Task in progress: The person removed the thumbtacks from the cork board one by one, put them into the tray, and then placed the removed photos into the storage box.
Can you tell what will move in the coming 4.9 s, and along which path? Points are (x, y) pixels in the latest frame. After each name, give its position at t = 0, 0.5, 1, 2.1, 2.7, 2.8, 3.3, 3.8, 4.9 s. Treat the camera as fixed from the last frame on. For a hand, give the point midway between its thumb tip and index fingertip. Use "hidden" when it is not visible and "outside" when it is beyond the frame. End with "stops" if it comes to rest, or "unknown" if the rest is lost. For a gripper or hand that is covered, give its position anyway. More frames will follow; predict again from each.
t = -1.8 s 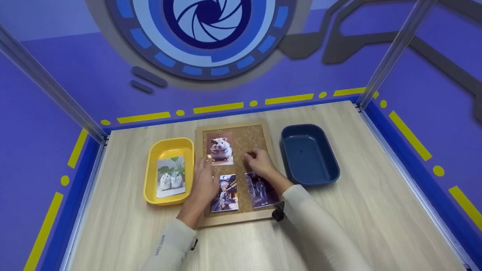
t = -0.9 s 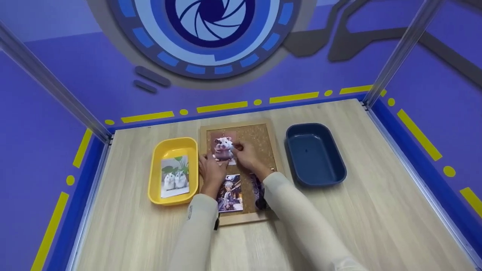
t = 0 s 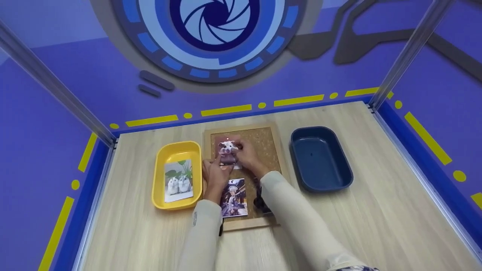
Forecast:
right hand: (236, 150) (234, 149) (232, 144) stops

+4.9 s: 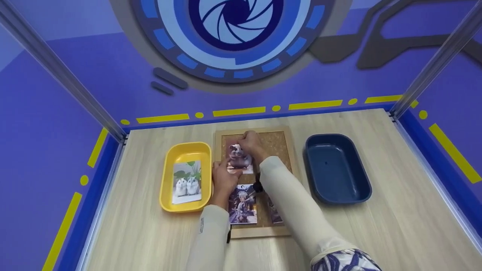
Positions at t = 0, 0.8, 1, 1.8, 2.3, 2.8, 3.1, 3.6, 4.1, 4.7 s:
small metal thumbtack: hidden hidden hidden hidden hidden hidden hidden (258, 170) (295, 161) hidden
right hand: (242, 146) (244, 144) (245, 143) (247, 147) (249, 153) (254, 166) (257, 174) (263, 175) (297, 167) (335, 175)

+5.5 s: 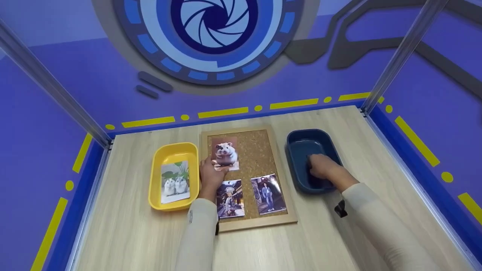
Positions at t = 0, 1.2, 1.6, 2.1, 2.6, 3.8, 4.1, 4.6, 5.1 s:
right hand: (315, 171) (264, 156) (243, 160) (236, 156) stops

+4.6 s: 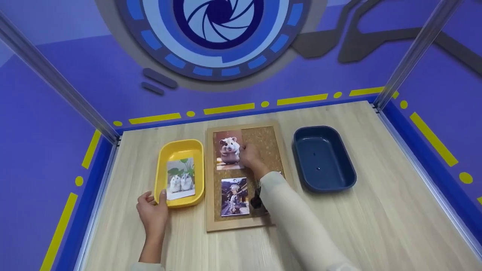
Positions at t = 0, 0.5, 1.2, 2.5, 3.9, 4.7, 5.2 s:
photo of a single hamster: (229, 150) (229, 150) (230, 149) (218, 145) (181, 179) stops
right hand: (243, 154) (244, 154) (244, 153) (235, 151) (192, 180) (193, 188) (189, 188)

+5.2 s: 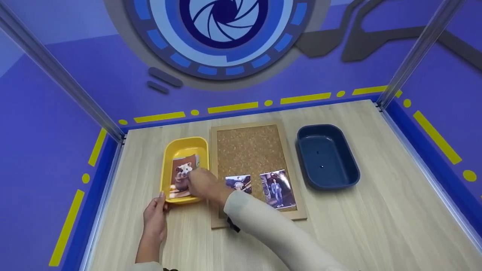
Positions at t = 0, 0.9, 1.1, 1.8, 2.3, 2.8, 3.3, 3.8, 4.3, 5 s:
left hand: (168, 200) (168, 200) (168, 199) (169, 200) (170, 201) (184, 209) (251, 199) (268, 185) stops
right hand: (194, 185) (199, 172) (214, 164) (275, 173) (276, 179) stops

